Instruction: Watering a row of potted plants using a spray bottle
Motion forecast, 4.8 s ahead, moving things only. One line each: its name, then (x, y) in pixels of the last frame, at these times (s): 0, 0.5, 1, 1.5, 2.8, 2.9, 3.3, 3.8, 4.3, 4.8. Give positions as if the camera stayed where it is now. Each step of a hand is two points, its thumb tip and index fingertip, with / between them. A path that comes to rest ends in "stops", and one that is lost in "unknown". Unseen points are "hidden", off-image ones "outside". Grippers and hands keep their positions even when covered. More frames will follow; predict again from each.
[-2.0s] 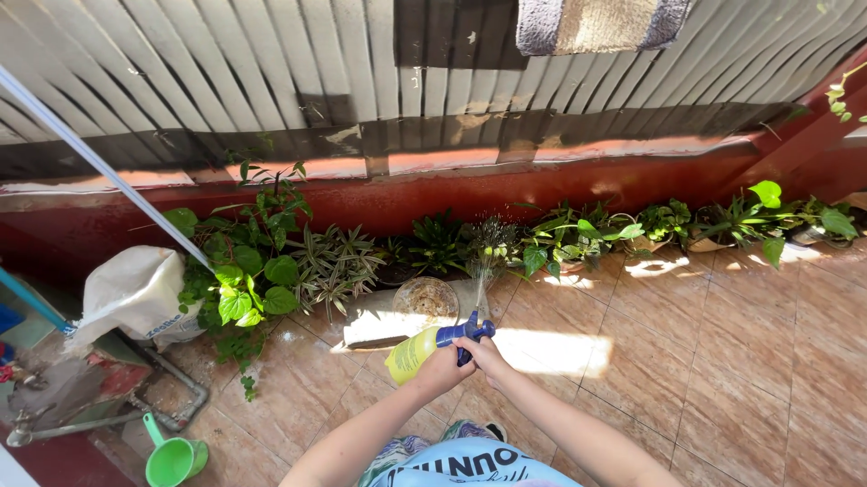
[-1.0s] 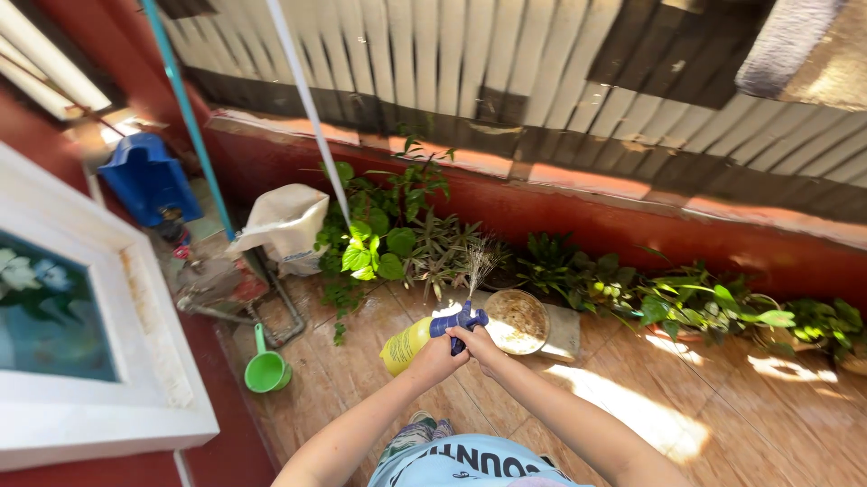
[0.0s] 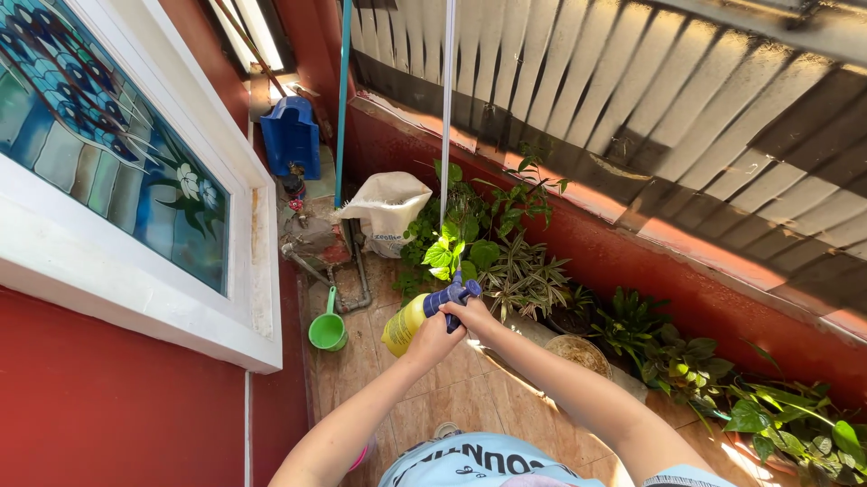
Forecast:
yellow spray bottle with blue top: (424, 310) (422, 317) (439, 328) (469, 345) (583, 434) (594, 444) (647, 482) outside outside outside
left hand: (471, 325)/(450, 328) (468, 331)/(447, 337) (484, 347)/(464, 350) (507, 368)/(490, 371) (627, 485)/(603, 477) outside/(614, 486) outside outside outside outside
right hand: (435, 309)/(445, 307) (435, 317)/(444, 313) (449, 327)/(459, 325) (478, 345)/(488, 343) (599, 440)/(603, 437) (612, 448)/(616, 446) outside/(669, 485) outside outside outside

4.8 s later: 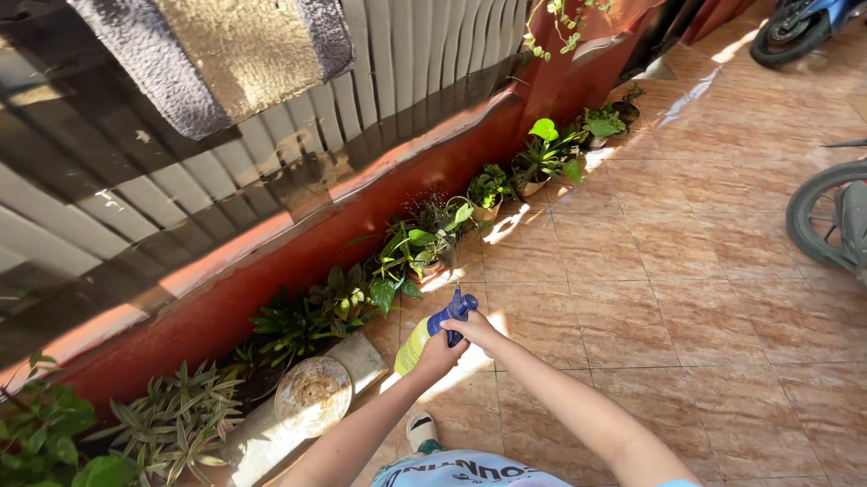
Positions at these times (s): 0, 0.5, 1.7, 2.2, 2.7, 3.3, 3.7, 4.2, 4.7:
yellow spray bottle with blue top: (431, 329) (443, 297) (544, 219) (568, 205) (583, 180) (588, 145) (596, 134) (646, 118) (676, 119)
left hand: (469, 342)/(457, 346) (479, 313)/(467, 319) (578, 230)/(564, 237) (601, 218)/(586, 225) (615, 190)/(600, 200) (616, 155)/(601, 165) (623, 145)/(609, 153) (675, 129)/(660, 136) (703, 130)/(688, 137)
right hand: (441, 326)/(445, 321) (455, 296)/(459, 293) (556, 216)/(555, 213) (582, 202)/(581, 202) (594, 177)/(593, 179) (601, 139)/(600, 143) (608, 130)/(606, 135) (660, 113)/(657, 116) (691, 113)/(687, 116)

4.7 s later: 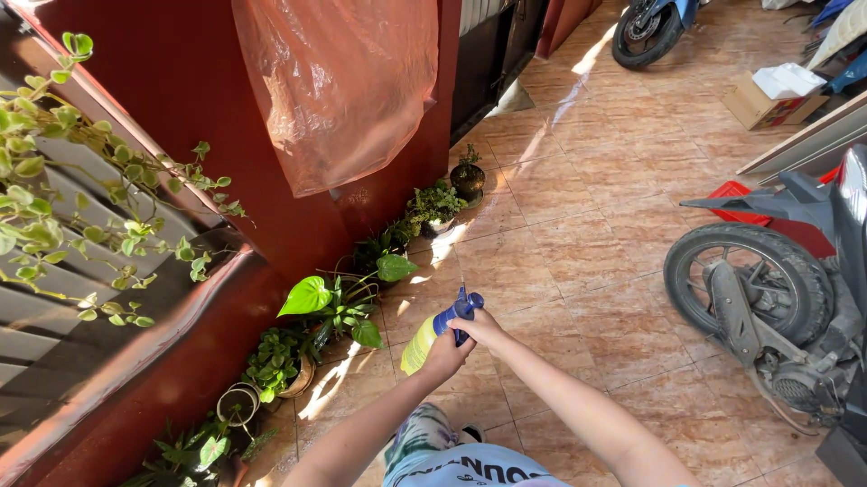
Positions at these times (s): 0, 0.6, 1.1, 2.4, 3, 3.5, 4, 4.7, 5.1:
yellow spray bottle with blue top: (436, 327) (437, 284) (443, 247) (482, 209) (504, 206) (512, 211) (515, 215) (506, 224) (495, 244)
left hand: (476, 339)/(462, 346) (476, 287)/(465, 299) (478, 252)/(466, 264) (517, 210)/(503, 223) (538, 205)/(525, 217) (545, 210)/(532, 222) (548, 216)/(535, 228) (540, 221)/(528, 234) (528, 237)/(517, 251)
right hand: (449, 325)/(452, 318) (444, 279)/(450, 277) (454, 239)/(457, 240) (493, 199)/(494, 200) (514, 198)/(512, 198) (524, 202)/(521, 202) (527, 208)/(525, 208) (518, 215)/(515, 215) (505, 235)/(501, 235)

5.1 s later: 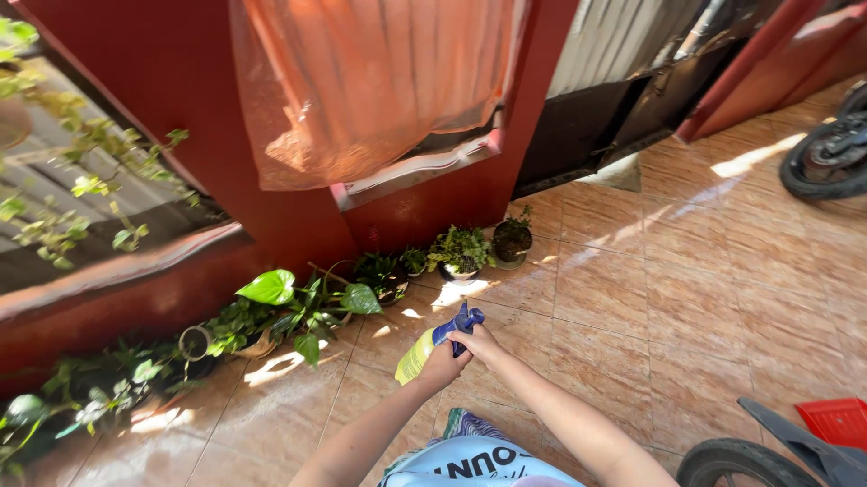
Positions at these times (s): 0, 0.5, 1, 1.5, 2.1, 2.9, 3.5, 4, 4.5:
yellow spray bottle with blue top: (435, 338) (367, 404) (333, 436) (367, 416) (478, 350) (508, 337) (450, 372) (387, 420) (319, 467)
left hand: (473, 351)/(459, 357) (411, 402)/(401, 413) (378, 426)/(370, 438) (413, 413)/(403, 423) (521, 358)/(508, 365) (549, 339)/(535, 350) (491, 363)/(482, 375) (429, 402)/(422, 415) (366, 443)/(362, 456)
right hand: (447, 335)/(451, 331) (372, 402)/(384, 387) (339, 433)/(351, 411) (374, 413)/(387, 395) (489, 347)/(491, 340) (520, 332)/(520, 327) (455, 368)/(459, 355) (392, 418)/(399, 397) (321, 462)/(334, 435)

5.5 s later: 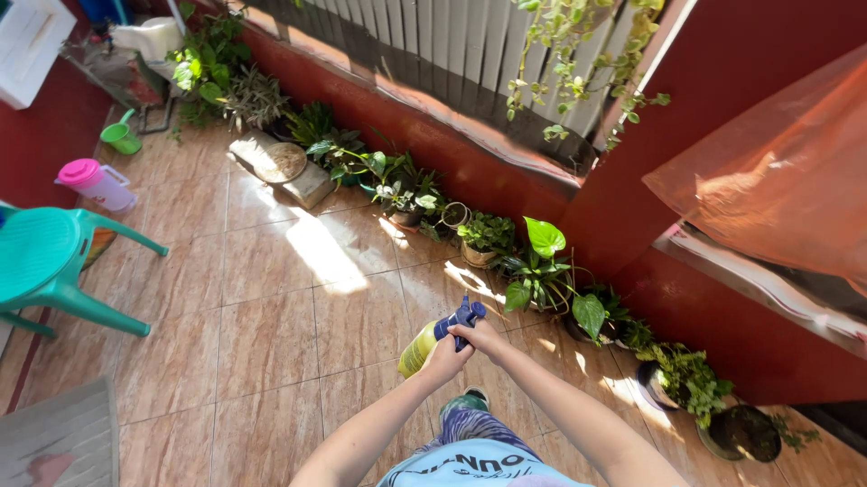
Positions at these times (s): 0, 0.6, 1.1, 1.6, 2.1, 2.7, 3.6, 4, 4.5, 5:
yellow spray bottle with blue top: (436, 333) (427, 292) (413, 276) (354, 242) (289, 217) (264, 206) (246, 148) (237, 140) (185, 121) (151, 121)
left hand: (474, 347)/(462, 354) (466, 295)/(455, 307) (453, 275)/(440, 288) (391, 240)/(382, 252) (322, 215)/(314, 228) (295, 202)/(290, 215) (275, 144)/(271, 159) (265, 131)/(263, 148) (210, 114)/(210, 130) (176, 115)/(175, 130)
right hand: (442, 330)/(457, 326) (433, 283)/(443, 281) (420, 268)/(430, 267) (358, 234)/(372, 236) (290, 210)/(310, 213) (269, 201)/(288, 203) (247, 142)/(269, 149) (236, 134)/(258, 139) (185, 114)/(210, 122) (149, 114)/(177, 122)

